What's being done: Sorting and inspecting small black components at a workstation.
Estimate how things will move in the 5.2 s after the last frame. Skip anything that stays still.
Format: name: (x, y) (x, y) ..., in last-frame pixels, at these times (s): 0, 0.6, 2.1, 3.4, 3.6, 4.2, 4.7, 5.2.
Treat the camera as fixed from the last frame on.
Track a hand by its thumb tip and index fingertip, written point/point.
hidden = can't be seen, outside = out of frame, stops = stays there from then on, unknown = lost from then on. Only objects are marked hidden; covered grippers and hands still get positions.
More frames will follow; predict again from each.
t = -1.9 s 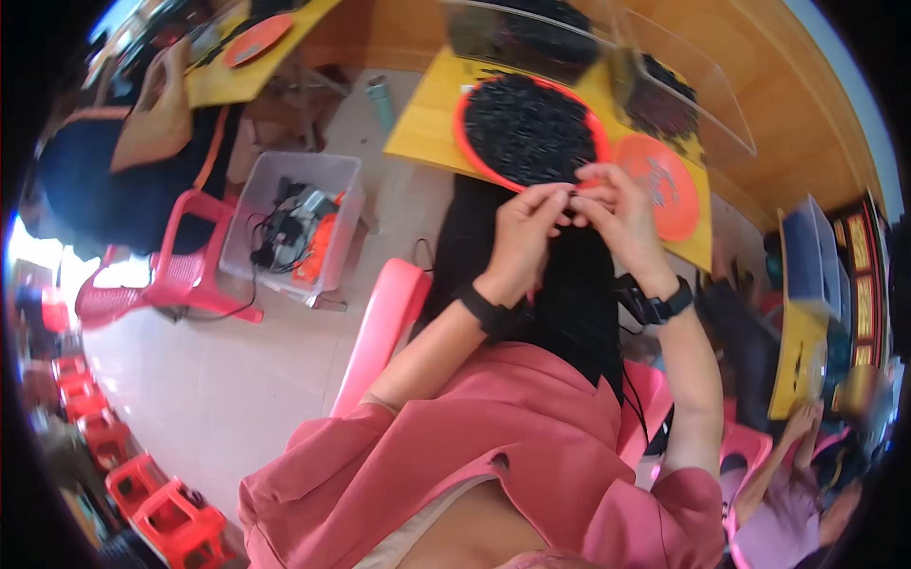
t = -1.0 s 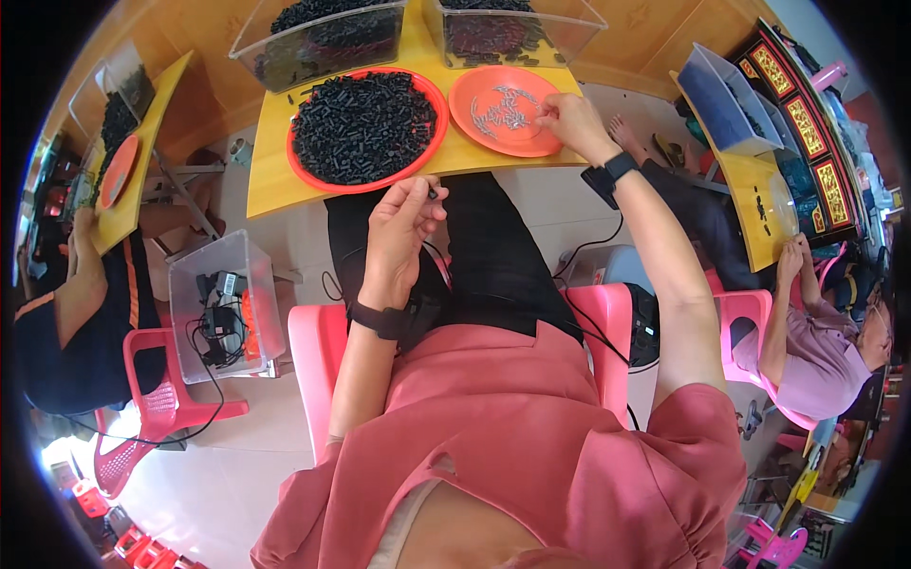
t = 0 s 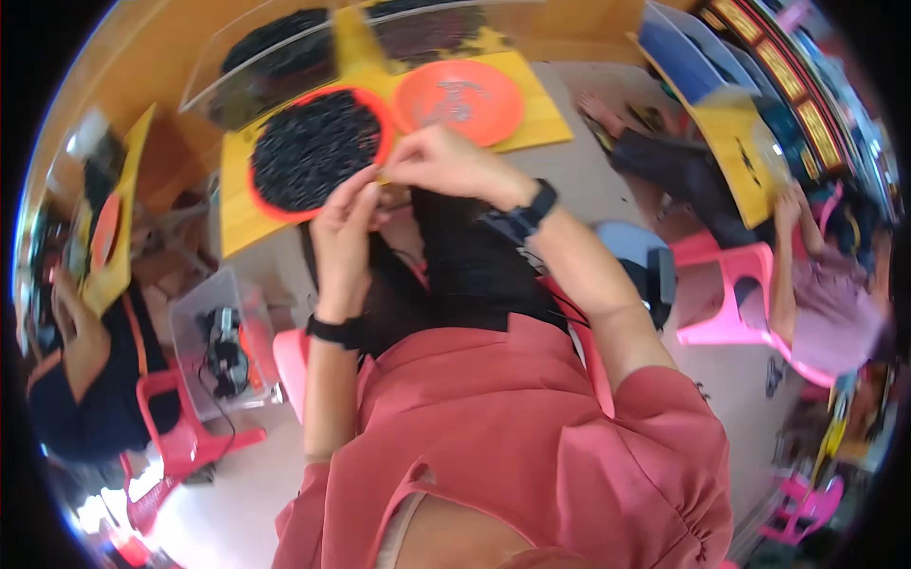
small black plastic clip piece: (382, 185) hidden (364, 198) (370, 182) (356, 179) (274, 179) (314, 175) (342, 184)
small black plastic clip piece: hidden hidden hidden hidden hidden hidden (340, 166) (350, 185)
tiny silver metal spring: (380, 172) (359, 191) (358, 187) hidden hidden hidden hidden hidden
left hand: (374, 187)/(378, 169) (350, 195)/(356, 192) (346, 192)/(364, 186) (362, 193)/(368, 181) (339, 190)/(345, 178) (261, 189)/(268, 179) (299, 183)/(305, 171) (332, 190)/(335, 174)
right hand: (394, 172)/(395, 173) (367, 202)/(375, 190) (371, 184)/(371, 181) (380, 183)/(376, 172) (374, 175)/(373, 166) (348, 143)/(345, 138) (348, 164)/(347, 155) (361, 186)/(356, 159)

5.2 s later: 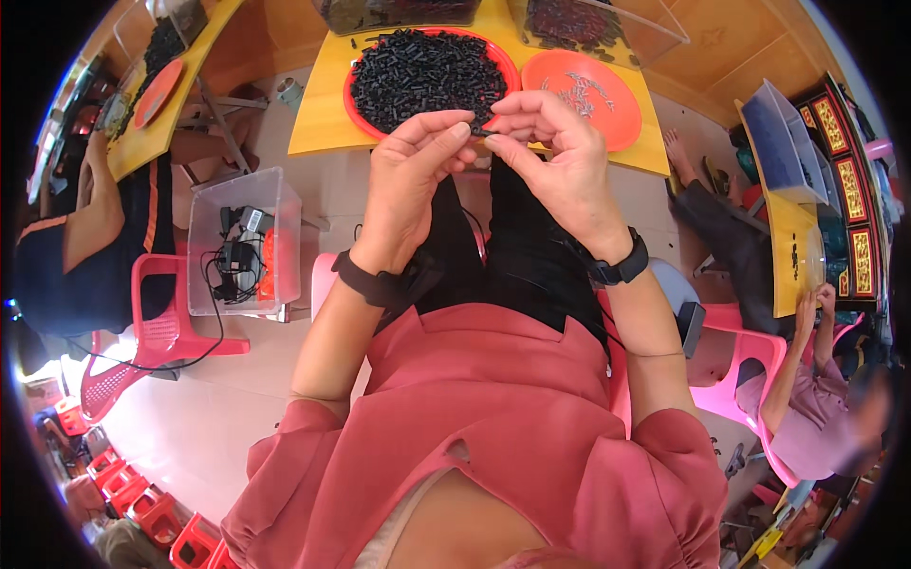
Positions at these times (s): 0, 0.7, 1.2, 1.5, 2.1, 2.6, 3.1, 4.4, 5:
small black plastic clip piece: (471, 128) (483, 137) (483, 140) (482, 144) (483, 142) (484, 142) (486, 143) (501, 154) (499, 159)
small black plastic clip piece: (485, 132) (498, 140) (496, 145) (493, 149) (496, 146) (498, 146) (497, 148) (507, 158) (503, 162)
left hand: (460, 129)/(466, 115) (466, 133)/(471, 119) (470, 138)/(473, 121) (471, 139)/(474, 121) (465, 135)/(473, 124) (465, 134)/(474, 125) (468, 134)/(474, 123) (492, 150)/(500, 170) (475, 130)/(503, 163)
right hand: (497, 138)/(503, 110) (507, 149)/(525, 99) (501, 154)/(533, 105) (494, 156)/(532, 111) (503, 154)/(524, 126) (503, 154)/(528, 135) (498, 156)/(534, 151) (500, 178)/(520, 146) (501, 176)/(530, 159)

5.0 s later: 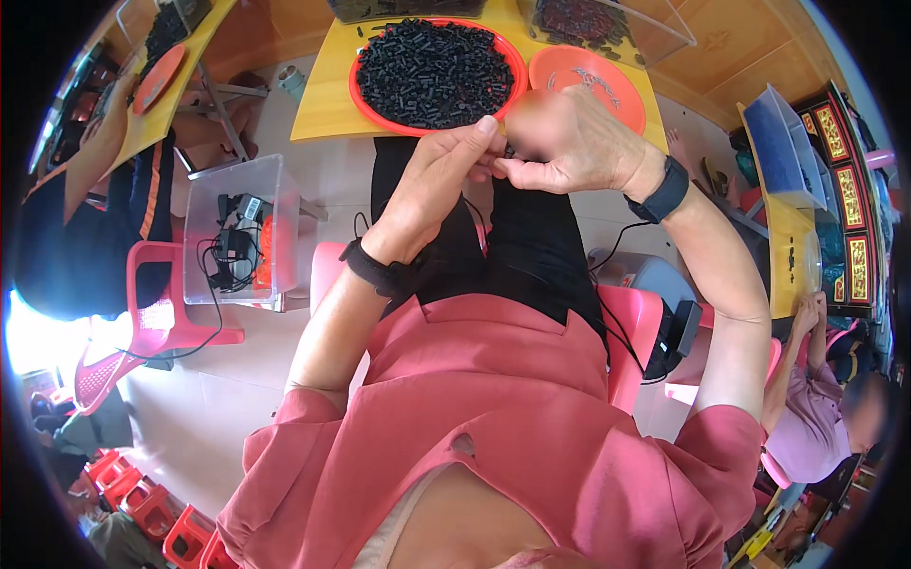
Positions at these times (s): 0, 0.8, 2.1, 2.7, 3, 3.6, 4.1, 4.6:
small black plastic clip piece: hidden hidden hidden (472, 127) (471, 129) (487, 132) stops
tiny silver metal spring: hidden hidden hidden hidden (615, 98) (586, 93) (514, 135) (501, 139)
left hand: (487, 120)/(512, 154) (481, 127)/(501, 141) (456, 116)/(467, 111) (460, 118)/(474, 113) (460, 119)/(477, 115) (472, 123)/(497, 116) (487, 133)/(494, 114) (476, 127)/(484, 123)
right hand: (510, 166)/(539, 151) outside (477, 80)/(480, 76) (577, 105)/(578, 103) (621, 94)/(624, 94) (586, 98)/(589, 99) (531, 133)/(527, 110) (516, 140)/(520, 113)

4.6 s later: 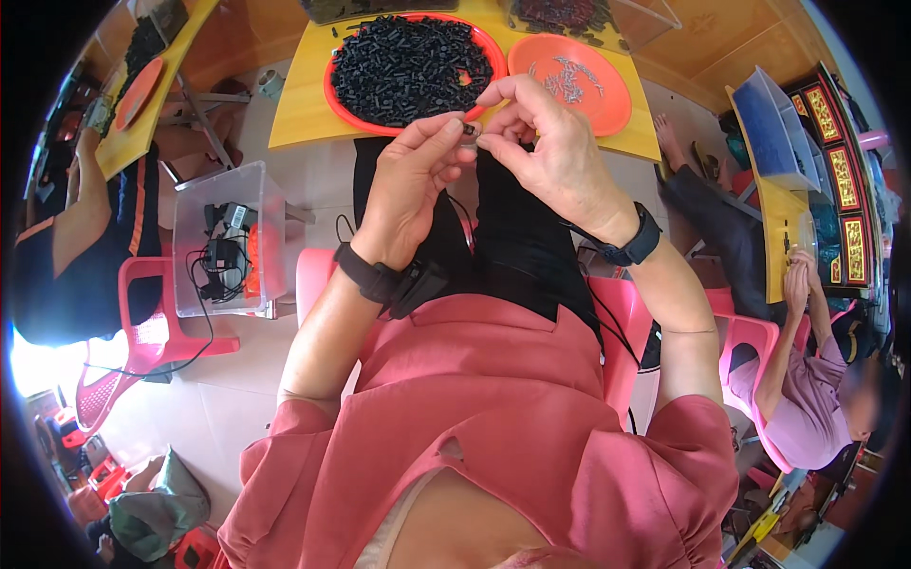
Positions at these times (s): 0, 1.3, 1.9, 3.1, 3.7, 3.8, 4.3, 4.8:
small black plastic clip piece: (468, 129) (448, 129) (443, 120) (459, 123) (462, 123) (456, 123) (465, 118) (408, 92)
small black plastic clip piece: hidden hidden (468, 99) (469, 130) (468, 130) (463, 129) (470, 124) (410, 102)
left hand: (452, 124)/(460, 119) (435, 122)/(441, 122) (426, 113)/(437, 108) (449, 124)/(453, 107) (452, 126)/(456, 109) (446, 122)/(453, 107) (453, 121)/(469, 107) (390, 92)/(410, 73)
right hand: (493, 135)/(495, 106) (457, 74)/(466, 68) (479, 89)/(475, 89) (480, 138)/(484, 93) (476, 136)/(490, 95) (471, 139)/(483, 96) (482, 136)/(471, 97) (521, 128)/(479, 101)

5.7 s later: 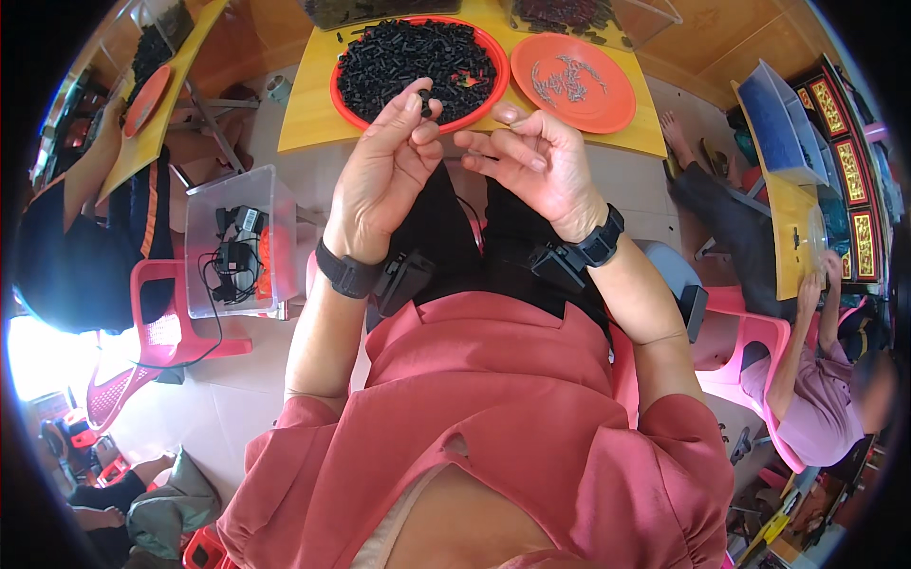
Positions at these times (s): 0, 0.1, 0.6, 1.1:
small black plastic clip piece: (424, 101) (430, 104) (468, 127) (474, 129)
small black plastic clip piece: (427, 110) (432, 114) (472, 137) (477, 138)
left hand: (405, 99)/(424, 81) (413, 102)/(430, 85) (461, 123)/(462, 104) (458, 117)/(485, 132)
right hand: (522, 118)/(515, 119) (523, 117)/(515, 118) (478, 158)/(470, 112) (476, 156)/(472, 113)

